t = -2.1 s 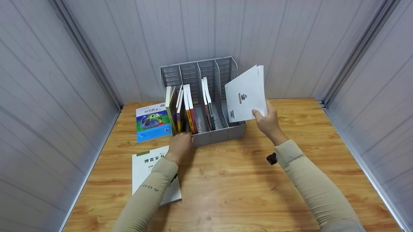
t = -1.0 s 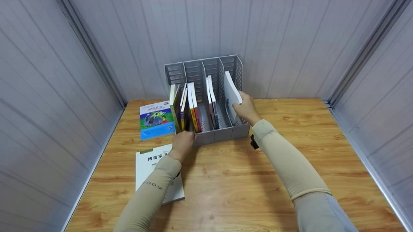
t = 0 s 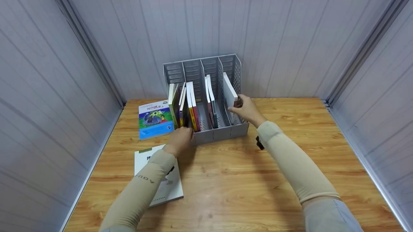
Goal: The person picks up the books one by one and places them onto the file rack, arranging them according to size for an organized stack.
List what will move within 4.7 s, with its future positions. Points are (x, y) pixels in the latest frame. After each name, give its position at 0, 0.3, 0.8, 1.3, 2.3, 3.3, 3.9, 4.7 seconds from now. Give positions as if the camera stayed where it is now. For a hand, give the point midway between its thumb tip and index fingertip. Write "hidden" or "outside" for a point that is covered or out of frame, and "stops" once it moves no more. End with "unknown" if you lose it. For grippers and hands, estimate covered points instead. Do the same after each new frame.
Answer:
white book with seated figure on cover: (158, 175) (158, 175) (158, 175) (158, 176) (160, 177) (157, 170) (170, 154) (200, 129)
left hand: (190, 134) (180, 132) (156, 143) (150, 157) (145, 151) (147, 147) (156, 138) (178, 122)
right hand: (229, 103) (231, 117) (231, 124) (230, 125) (230, 126) (229, 125) (229, 125) (235, 103)

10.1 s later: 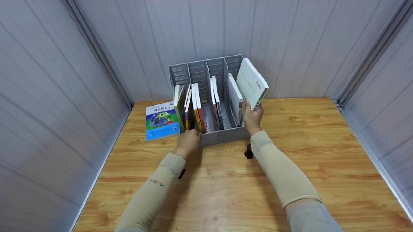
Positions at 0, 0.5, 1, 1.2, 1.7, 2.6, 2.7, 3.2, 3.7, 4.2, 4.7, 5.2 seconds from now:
white book with seated figure on cover: (251, 86) (244, 94) (240, 97) stops
blue and white book with cartoon cover: (163, 121) (163, 121) (163, 121) (163, 121) (163, 121) (163, 121) (163, 121) (162, 119) (162, 119) (162, 125) (160, 132) (159, 133)
left hand: (197, 136) (197, 136) (197, 137) (197, 137) (194, 136) (158, 129) (156, 130) (158, 129) (158, 128) (155, 134) (149, 142) (150, 143)
right hand: (247, 97) (242, 107) (237, 113) (237, 111) (239, 115) (237, 127) stops

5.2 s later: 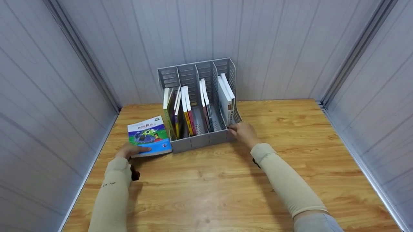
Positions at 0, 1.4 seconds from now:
blue and white book with cartoon cover: (149, 137) (146, 105)
left hand: (139, 147) (140, 119)

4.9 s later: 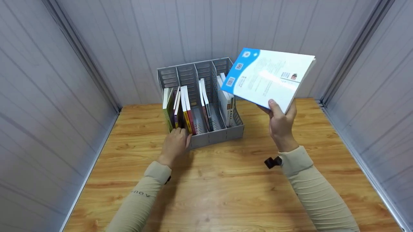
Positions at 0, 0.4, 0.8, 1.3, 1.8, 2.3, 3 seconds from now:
blue and white book with cartoon cover: (268, 78) (275, 80) (261, 90) (248, 98) (241, 98) (235, 98) (231, 99)
right hand: (274, 91) (275, 93) (264, 101) (252, 108) (242, 106) (234, 104) (228, 104)

